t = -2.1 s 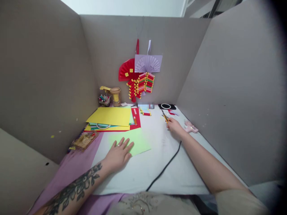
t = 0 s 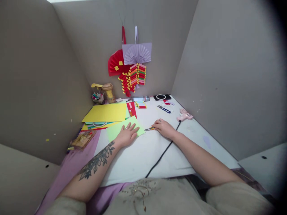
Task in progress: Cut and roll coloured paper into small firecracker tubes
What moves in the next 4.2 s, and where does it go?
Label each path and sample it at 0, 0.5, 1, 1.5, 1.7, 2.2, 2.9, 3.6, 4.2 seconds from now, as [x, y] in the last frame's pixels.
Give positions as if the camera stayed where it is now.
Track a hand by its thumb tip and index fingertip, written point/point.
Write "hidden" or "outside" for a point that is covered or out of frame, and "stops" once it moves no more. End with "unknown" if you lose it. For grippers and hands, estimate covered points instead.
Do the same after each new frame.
yellow craft knife: [151, 128] [150, 130] [151, 131] [149, 134] [149, 135] [146, 137] [141, 141] [129, 147] [113, 157]
right hand: [155, 128]/[151, 127] [153, 129]/[149, 129] [154, 130]/[150, 131] [154, 132]/[151, 133] [153, 133]/[150, 134] [151, 136]/[149, 136] [147, 139]/[145, 139] [136, 146]/[136, 146] [123, 155]/[123, 156]

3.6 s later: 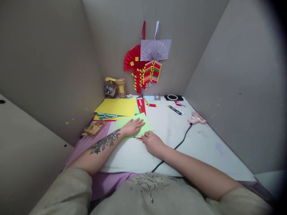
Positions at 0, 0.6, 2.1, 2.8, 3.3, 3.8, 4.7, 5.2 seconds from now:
yellow craft knife: [140, 139] [125, 145] hidden [177, 114] stops
light green paper sheet: [135, 125] [135, 126] [155, 124] [147, 114] [152, 108] [147, 122] [143, 117] [145, 116]
light green paper sheet: hidden hidden hidden hidden [123, 102] [117, 105] stops
left hand: [140, 128]/[146, 123] [140, 128]/[145, 124] [130, 118]/[128, 116] [135, 121]/[130, 121] [117, 110]/[114, 109] [116, 105]/[115, 102] [133, 119]/[133, 116] [136, 122]/[138, 119]
right hand: [144, 140]/[143, 141] [130, 147]/[130, 148] [170, 116]/[167, 117] [164, 112]/[164, 113] [167, 111]/[168, 112] [160, 120]/[161, 119] [160, 119]/[156, 117] [160, 114]/[162, 119]

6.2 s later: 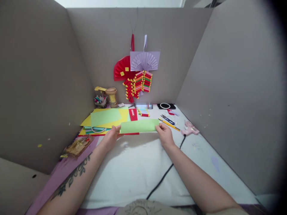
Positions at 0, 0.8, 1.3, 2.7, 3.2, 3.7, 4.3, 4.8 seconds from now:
left hand: [117, 126]/[126, 126] [122, 131]/[120, 134] [121, 131]/[117, 134] stops

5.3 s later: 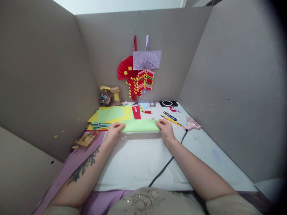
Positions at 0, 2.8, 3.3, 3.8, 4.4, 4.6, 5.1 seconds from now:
light green paper sheet: [140, 126] [131, 143] [133, 143] [133, 141] [133, 142] [131, 142] [129, 141]
right hand: [156, 122]/[158, 123] [147, 154]/[147, 143] [113, 167]/[115, 152] [131, 161]/[129, 149] [148, 120]/[138, 117] [137, 153]/[132, 138] [139, 157]/[135, 141]

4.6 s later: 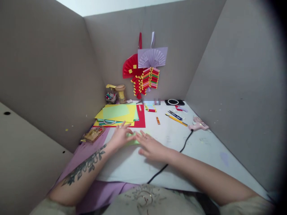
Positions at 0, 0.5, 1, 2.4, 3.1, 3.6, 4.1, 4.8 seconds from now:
left hand: [133, 137]/[132, 132] [131, 143]/[131, 133] [97, 125]/[96, 127] outside/[155, 206] [97, 128]/[94, 127] [98, 130]/[96, 131] [95, 125]/[94, 126] [97, 124]/[95, 125]

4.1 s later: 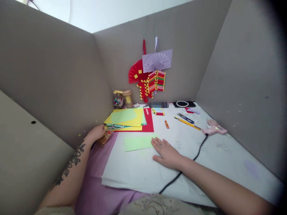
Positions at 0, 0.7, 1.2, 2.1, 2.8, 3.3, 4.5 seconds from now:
brown snack bag: [105, 137] [103, 137] [103, 137] [104, 138] [101, 135] [101, 134] [99, 133]
left hand: [105, 129]/[104, 130] [107, 128]/[105, 129] [105, 129]/[105, 130] [111, 132]/[107, 132] [105, 127]/[102, 128] [103, 123]/[100, 125] [135, 176]/[145, 171]

